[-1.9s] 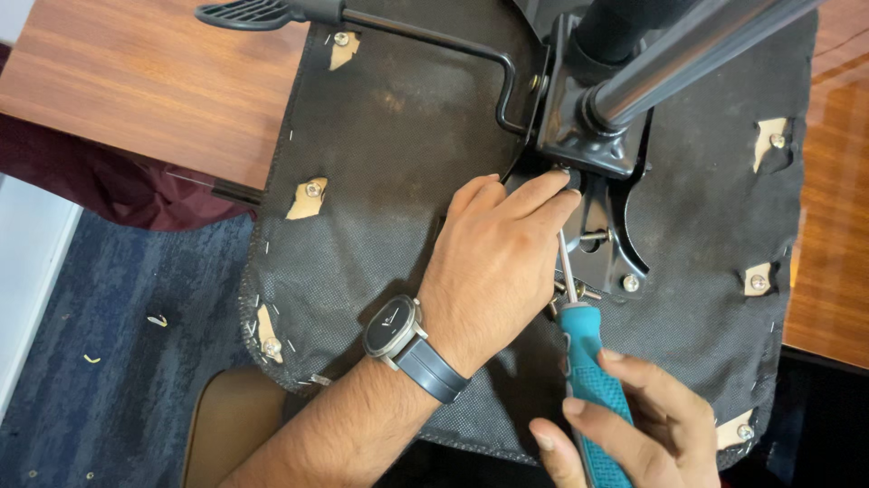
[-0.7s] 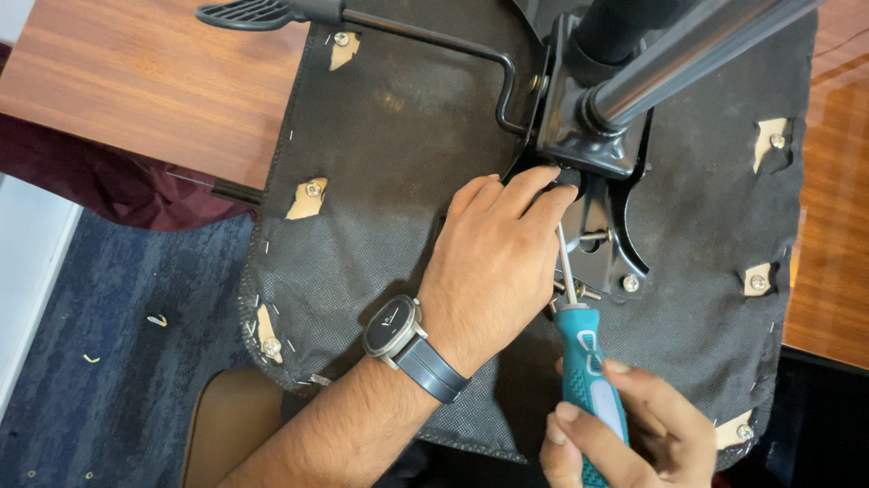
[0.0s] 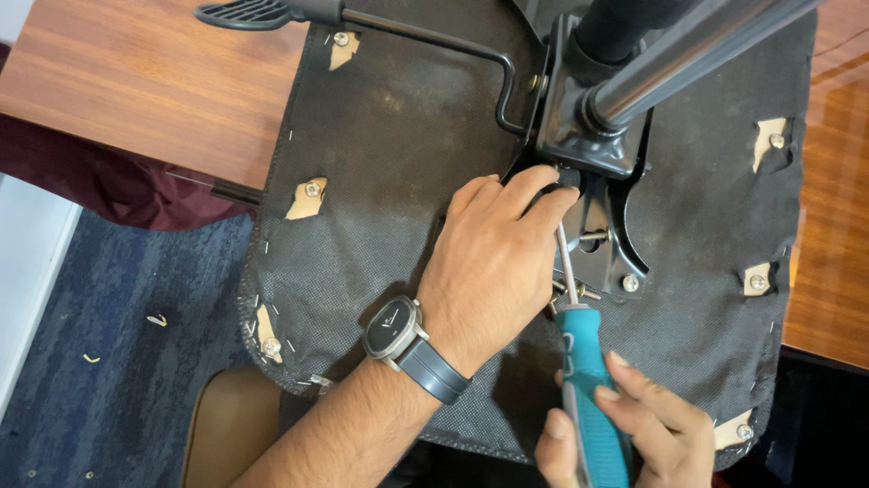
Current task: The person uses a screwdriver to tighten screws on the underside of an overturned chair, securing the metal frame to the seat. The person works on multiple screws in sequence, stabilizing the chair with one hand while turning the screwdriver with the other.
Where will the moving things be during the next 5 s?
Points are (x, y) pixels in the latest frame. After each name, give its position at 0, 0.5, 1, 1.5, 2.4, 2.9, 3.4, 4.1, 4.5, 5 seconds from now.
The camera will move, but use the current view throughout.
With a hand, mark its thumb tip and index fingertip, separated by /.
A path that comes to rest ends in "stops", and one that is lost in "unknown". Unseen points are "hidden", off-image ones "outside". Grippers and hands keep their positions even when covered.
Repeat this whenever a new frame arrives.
teal and grey screwdriver: (585, 366) (569, 364) (580, 361) (644, 358) (597, 358) (554, 358) (586, 357) (605, 331) (552, 314) (547, 315)
left hand: (547, 232)/(567, 192) (551, 232)/(567, 188) (548, 232)/(565, 195) (584, 236)/(583, 196) (554, 244)/(580, 200) (561, 244)/(579, 205) (567, 259)/(590, 180) (569, 241)/(593, 188) (557, 236)/(589, 180) (567, 243)/(597, 180)
right hand: (560, 400)/(619, 393) (549, 398)/(576, 395) (549, 412)/(602, 394) (568, 319)/(620, 274) (553, 292)/(564, 251) (517, 320)/(577, 288) (545, 312)/(565, 286) (544, 289)/(594, 252) (548, 306)/(570, 264) (533, 300)/(549, 256)

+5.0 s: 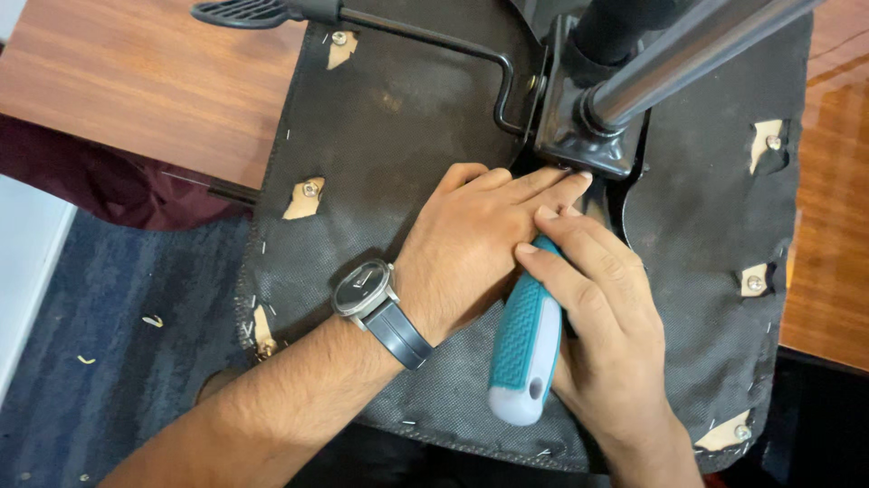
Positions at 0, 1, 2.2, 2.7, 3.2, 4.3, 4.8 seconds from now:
teal and grey screwdriver: (532, 309) (551, 288) (538, 284) (533, 287) (530, 291) (516, 297) (538, 307)
left hand: (554, 239)/(583, 176) (553, 233)/(578, 174) (543, 223)/(568, 170) (537, 227)/(565, 174) (545, 233)/(565, 168) (530, 237)/(561, 183) (524, 242)/(560, 185)
right hand: (520, 294)/(533, 250) (498, 251)/(549, 217) (511, 250)/(564, 219) (512, 274)/(554, 234) (507, 276)/(540, 223) (492, 324)/(515, 257) (481, 317)/(519, 276)

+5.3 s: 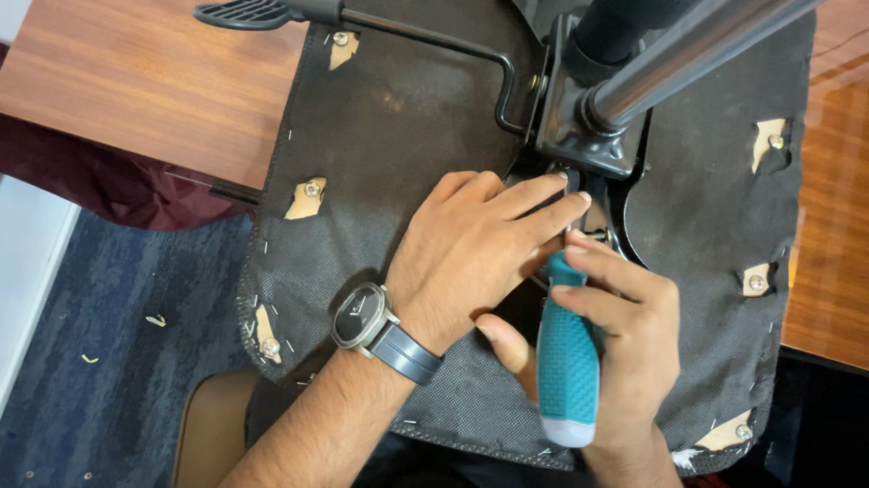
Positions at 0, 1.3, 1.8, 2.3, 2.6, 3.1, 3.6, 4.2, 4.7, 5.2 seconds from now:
teal and grey screwdriver: (566, 323) (557, 321) (549, 318) (538, 312) (568, 319) (589, 325) (573, 322) (545, 316) (551, 317) (543, 317)
left hand: (545, 249)/(576, 194) (535, 249)/(583, 198) (540, 252)/(583, 196) (534, 245)/(576, 186) (543, 255)/(584, 192) (562, 255)/(587, 196) (541, 249)/(585, 195) (537, 246)/(580, 193) (538, 249)/(584, 196) (534, 254)/(582, 196)
right hand: (479, 328)/(565, 285) (503, 310)/(553, 267) (502, 313)/(566, 274) (503, 310)/(554, 280) (507, 312)/(582, 281) (505, 339)/(580, 295) (503, 323)/(588, 296) (499, 346)/(550, 303) (499, 346)/(555, 297) (485, 334)/(533, 291)

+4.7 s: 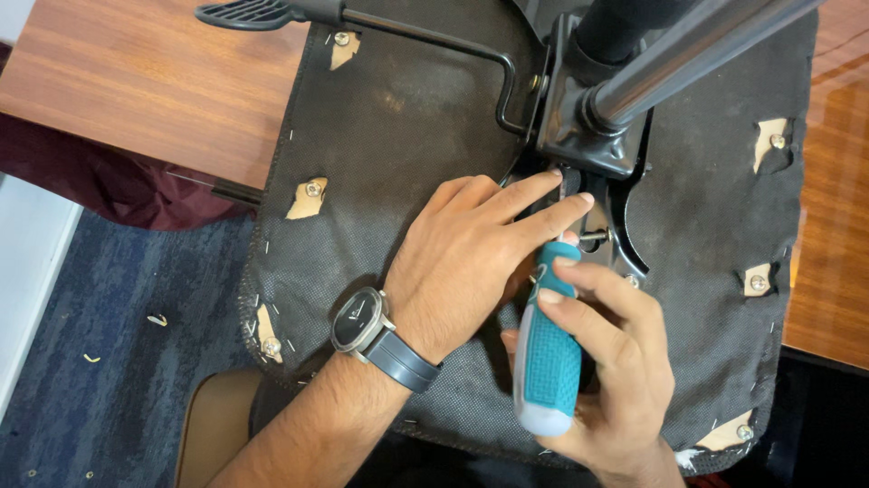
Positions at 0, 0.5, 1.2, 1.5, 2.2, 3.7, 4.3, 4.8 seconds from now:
teal and grey screwdriver: (551, 317) (543, 317) (546, 322) (548, 320) (598, 325) (580, 323) (592, 323) (578, 324)
left hand: (539, 249)/(585, 197) (534, 254)/(583, 196) (532, 255)/(574, 196) (527, 256)/(576, 191) (553, 247)/(596, 200) (552, 249)/(587, 203) (567, 248)/(588, 200) (558, 244)/(588, 197)
right hand: (499, 346)/(555, 297) (485, 334)/(534, 291) (492, 336)/(533, 290) (507, 328)/(536, 289) (520, 308)/(611, 283) (515, 339)/(582, 281) (524, 352)/(607, 284) (514, 326)/(593, 280)

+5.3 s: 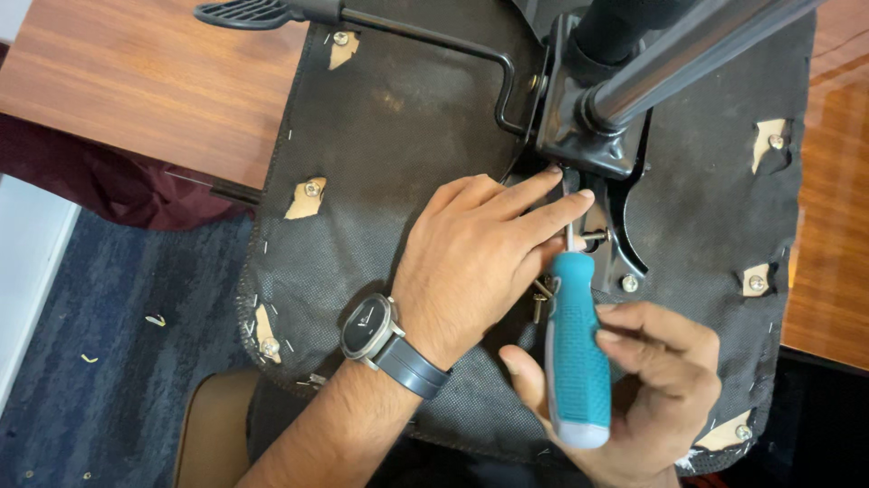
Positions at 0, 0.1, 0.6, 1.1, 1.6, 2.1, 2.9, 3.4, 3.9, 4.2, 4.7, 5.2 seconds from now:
teal and grey screwdriver: (574, 325) (574, 325) (561, 324) (576, 326) (582, 326) (579, 328) (588, 328) (569, 325) (562, 323) (586, 326) (557, 317) (580, 323)
left hand: (555, 245)/(580, 196) (554, 248)/(583, 193) (539, 259)/(584, 202) (562, 248)/(558, 170) (558, 249)/(589, 199) (543, 250)/(589, 209) (562, 245)/(580, 174) (547, 262)/(586, 203) (547, 264)/(584, 199) (547, 259)/(588, 205) (541, 256)/(580, 194) (548, 265)/(589, 204)
right hand: (504, 353)/(627, 323) (513, 357)/(596, 315) (510, 371)/(571, 334) (518, 358)/(573, 326) (507, 376)/(628, 323) (507, 381)/(624, 340) (524, 349)/(581, 317) (509, 350)/(579, 306) (514, 348)/(568, 308) (523, 337)/(619, 311) (506, 353)/(579, 306) (514, 358)/(633, 319)

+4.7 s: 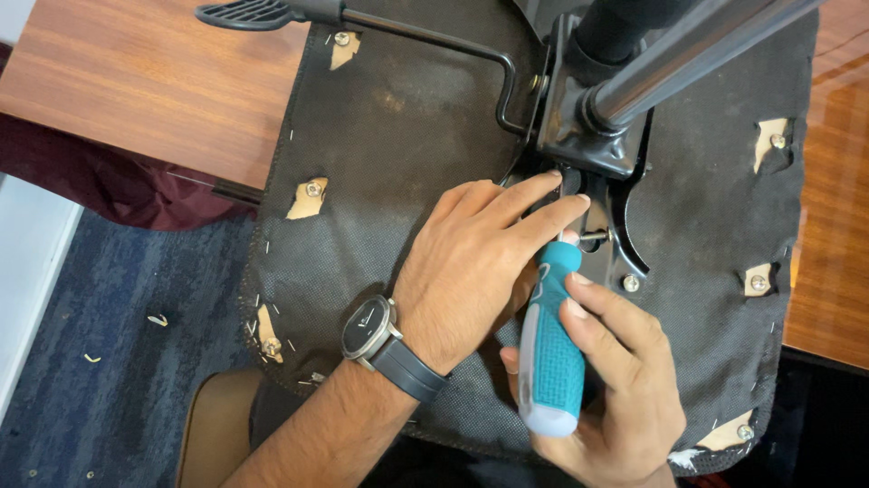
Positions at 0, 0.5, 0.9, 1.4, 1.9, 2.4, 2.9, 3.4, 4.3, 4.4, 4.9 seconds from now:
teal and grey screwdriver: (555, 317) (578, 323) (577, 324) (586, 326) (575, 323) (562, 323) (557, 323) (572, 321) stops
left hand: (539, 256)/(579, 194) (547, 265)/(587, 204) (551, 259)/(587, 203) (546, 266)/(590, 204) (550, 260)/(592, 206) (558, 253)/(590, 208) (536, 270)/(584, 205) (544, 266)/(587, 201) (550, 254)/(584, 200) (556, 250)/(582, 201) (539, 258)/(579, 197)
right hand: (504, 353)/(577, 306) (512, 358)/(631, 319) (513, 352)/(628, 313) (516, 354)/(574, 320) (498, 361)/(600, 311) (491, 380)/(584, 320) (495, 371)/(578, 321) (519, 370)/(570, 330) (520, 366)/(568, 331) (506, 366)/(581, 326) (514, 383)/(564, 333)

